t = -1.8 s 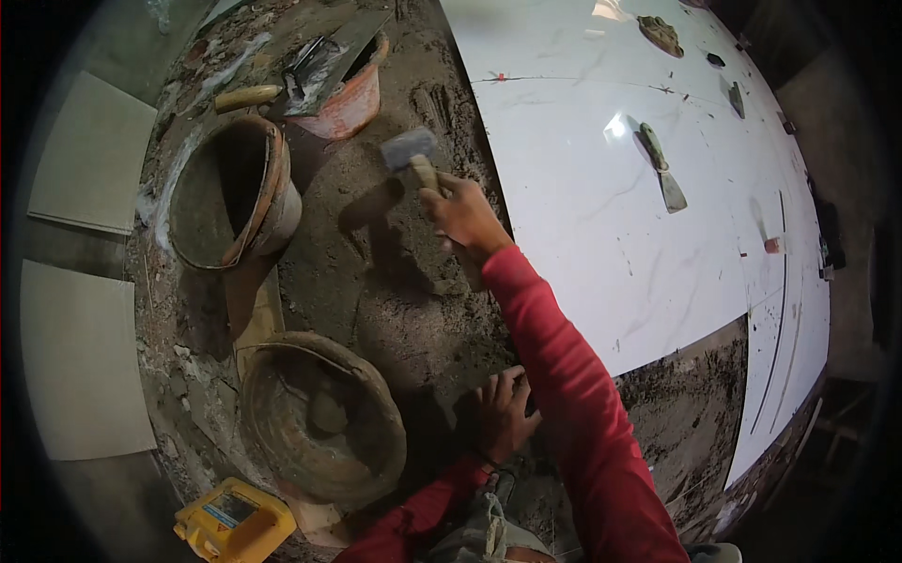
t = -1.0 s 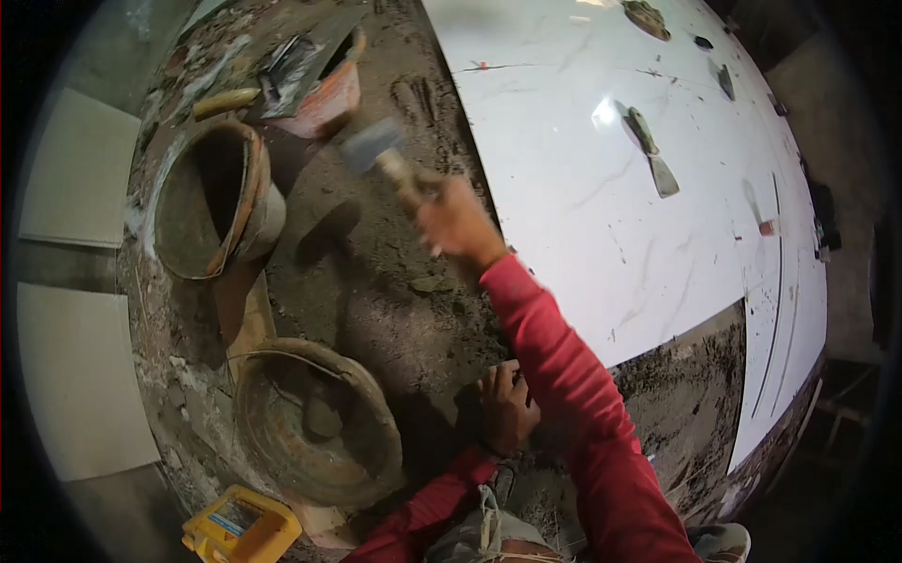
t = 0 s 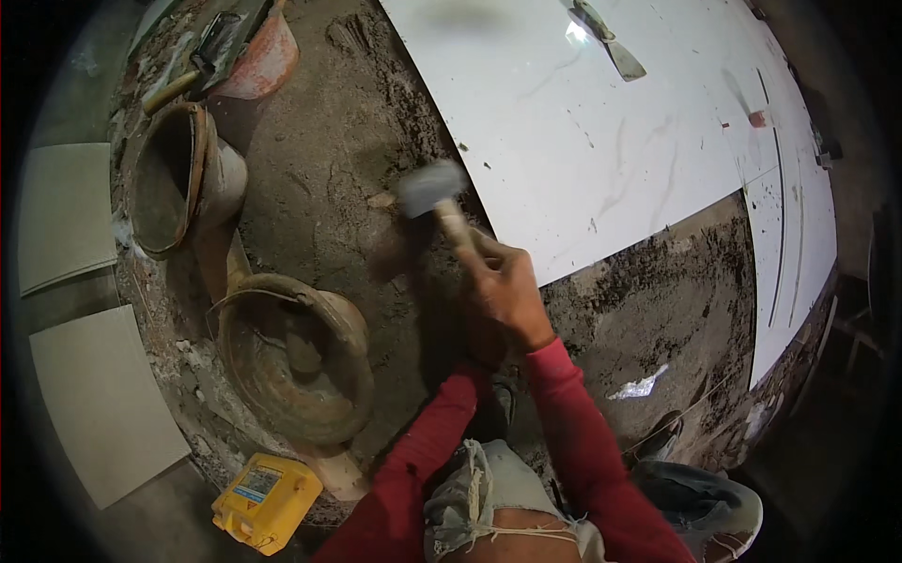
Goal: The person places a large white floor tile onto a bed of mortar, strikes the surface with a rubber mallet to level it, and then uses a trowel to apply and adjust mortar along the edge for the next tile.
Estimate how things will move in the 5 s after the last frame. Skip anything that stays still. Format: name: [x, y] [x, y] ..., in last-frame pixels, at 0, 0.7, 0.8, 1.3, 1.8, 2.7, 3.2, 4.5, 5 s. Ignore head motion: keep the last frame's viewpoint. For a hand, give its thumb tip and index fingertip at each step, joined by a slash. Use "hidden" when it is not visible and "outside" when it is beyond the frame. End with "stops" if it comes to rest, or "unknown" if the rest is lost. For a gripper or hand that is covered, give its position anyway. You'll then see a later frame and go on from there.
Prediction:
rubber mallet with wooden handle: [444, 210] [415, 251] [487, 235] [740, 178] [593, 131] [579, 81] [551, 37] [688, 122] [674, 102]
left hand: [492, 291]/[500, 259] [547, 270]/[501, 245] [534, 278]/[483, 249] [555, 278]/[559, 200] [549, 272]/[561, 198] [560, 285]/[573, 200] [555, 285]/[568, 194] [541, 273]/[562, 190] [536, 274]/[555, 189]
right hand: [441, 266]/[444, 244] [471, 304]/[481, 270] [514, 309]/[528, 262] [712, 160]/[707, 138] [630, 114]/[625, 94] [598, 118]/[608, 119] [563, 69]/[576, 73] [683, 165]/[690, 175] [668, 145]/[675, 154]

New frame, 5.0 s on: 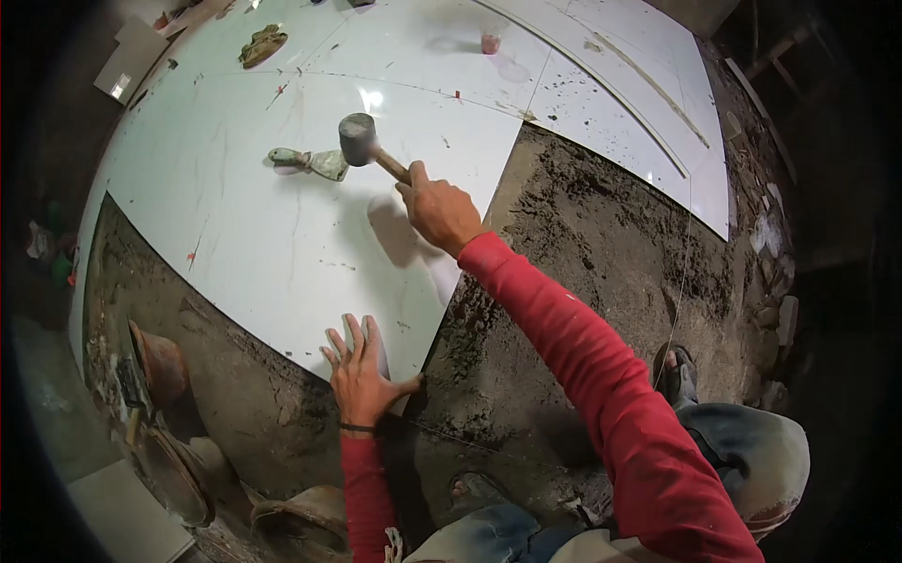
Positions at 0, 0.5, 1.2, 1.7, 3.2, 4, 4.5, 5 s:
rubber mallet with wooden handle: [375, 153] [595, 211] [632, 232] [420, 112] [322, 94] [360, 74] [363, 68] [356, 78]
left hand: [412, 381]/[364, 317] [490, 223]/[473, 175] [528, 154]/[513, 118] [317, 241]/[289, 213] [254, 179]/[224, 179] [285, 112]/[277, 108] [302, 83]/[295, 70] [289, 123]/[280, 108]
right hand: [404, 190]/[422, 184] [579, 292]/[577, 289] [630, 305]/[631, 296] [488, 173]/[482, 139] [370, 111]/[375, 120] [379, 130]/[392, 130] stops

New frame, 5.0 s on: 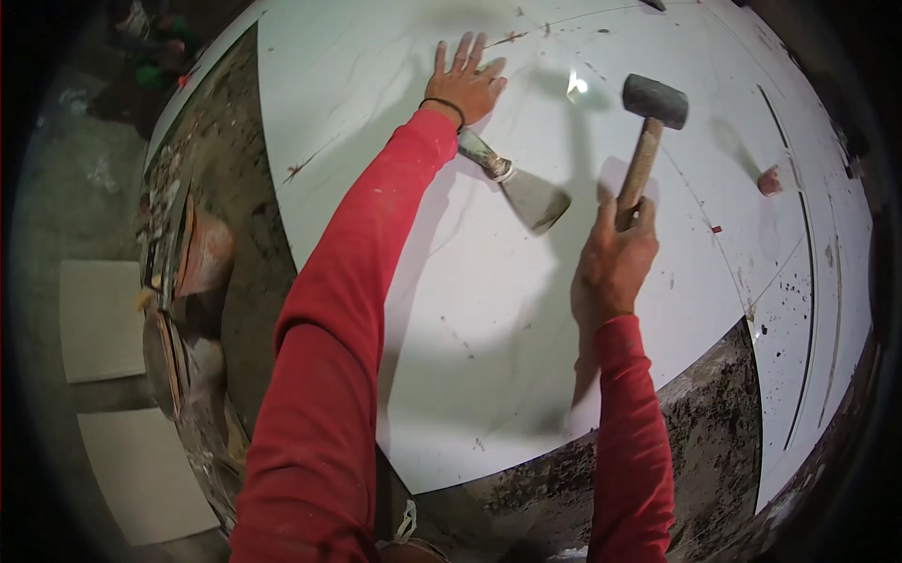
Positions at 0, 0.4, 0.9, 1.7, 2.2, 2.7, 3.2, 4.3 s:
rubber mallet with wooden handle: [647, 138] [628, 142] [625, 172] [602, 330] [571, 348] [552, 396] stops
left hand: [498, 86]/[496, 59] [405, 117]/[389, 94] [422, 122]/[394, 101] [392, 220]/[361, 190] outside/[539, 558] outside outside unknown
right hand: [608, 197]/[620, 209] [616, 193]/[625, 202] [616, 213]/[628, 218] [563, 338]/[578, 338] [520, 358]/[536, 359] [713, 436]/[691, 437] unknown

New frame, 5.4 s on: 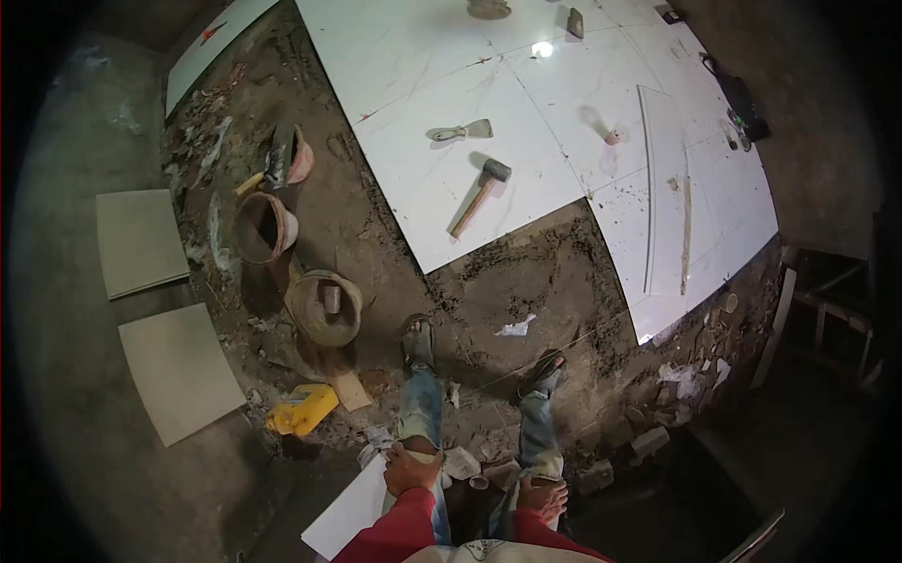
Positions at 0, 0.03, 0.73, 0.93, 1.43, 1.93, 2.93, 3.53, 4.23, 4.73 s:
left hand: [439, 456]/[398, 451] [440, 456]/[399, 451] [441, 451]/[398, 445] [441, 452]/[400, 449] [437, 452]/[398, 449] [434, 451]/[397, 448] [434, 450]/[398, 450] [435, 451]/[397, 450] [439, 443]/[402, 444] [417, 419]/[380, 412]
right hand: [521, 478]/[557, 485] [522, 478]/[558, 486] [529, 474]/[562, 481] [530, 471]/[563, 479] [530, 470]/[561, 480] [528, 478]/[559, 485] [530, 479]/[560, 485] [536, 473]/[565, 480] [549, 453]/[590, 454] [463, 313]/[474, 308]

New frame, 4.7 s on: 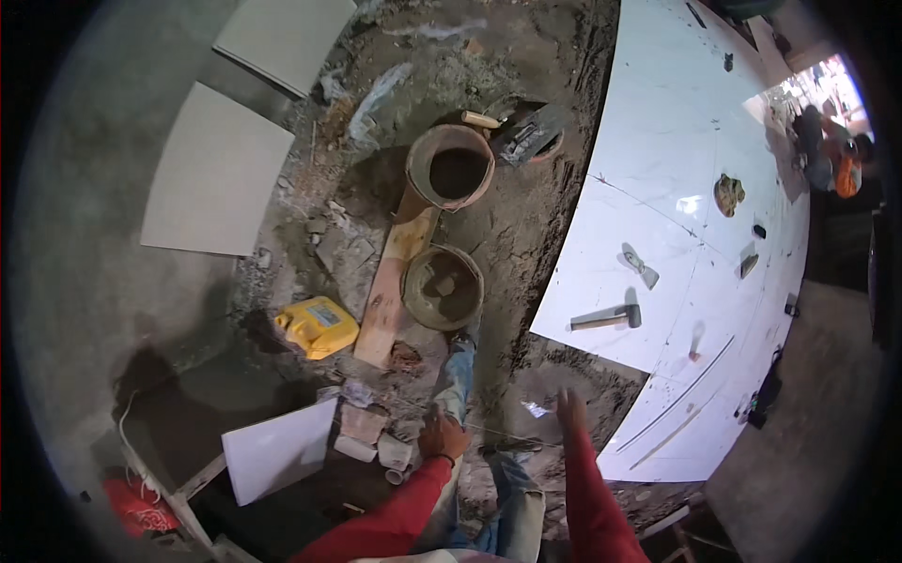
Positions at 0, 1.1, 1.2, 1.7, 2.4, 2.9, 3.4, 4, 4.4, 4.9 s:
pointed mortar trowel with wooden handle: [496, 122] [515, 116] [520, 116] [499, 170] [576, 408] [547, 365] [606, 403] [622, 398] [582, 399] [597, 371]
left hand: [463, 433]/[435, 404] [477, 398]/[465, 385] [476, 398]/[464, 385] [468, 405]/[454, 392] [536, 482]/[528, 466] [509, 400]/[501, 386] [511, 409]/[510, 400] [512, 450]/[513, 445] stops
right hand: [553, 390]/[558, 391] [517, 110]/[515, 120] [514, 111]/[510, 117] [490, 238]/[499, 233] [568, 436]/[578, 430] [555, 393]/[561, 388] [597, 417]/[592, 421] [607, 417]/[611, 416] [581, 420]/[581, 417] [600, 386]/[606, 381]

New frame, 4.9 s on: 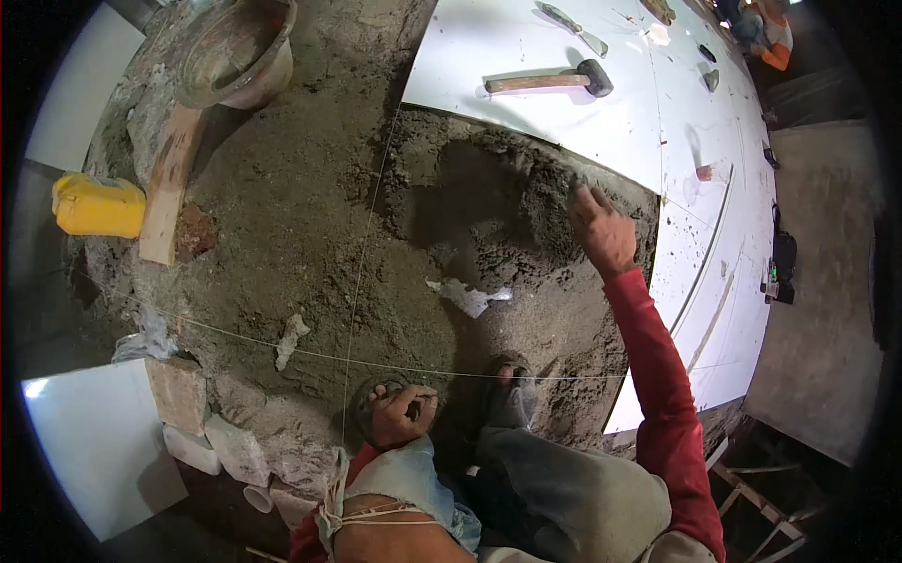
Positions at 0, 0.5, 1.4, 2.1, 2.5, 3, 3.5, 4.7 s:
pointed mortar trowel with wooden handle: [554, 187] [496, 177] [557, 193] [483, 200] [439, 190] [448, 162] [437, 169] [515, 135]
left hand: [432, 399]/[427, 392] [435, 402]/[430, 396] [439, 402]/[435, 394] [433, 401]/[430, 396] [431, 397]/[425, 391] [429, 392]/[424, 383] [422, 388]/[419, 382] [420, 385]/[418, 380]
right hand: [572, 211]/[579, 197] [507, 216]/[518, 213] [554, 229]/[553, 239] [506, 236]/[515, 247] [461, 243]/[475, 235] [468, 182]/[484, 181] [459, 207]/[470, 215] [556, 123]/[573, 135]

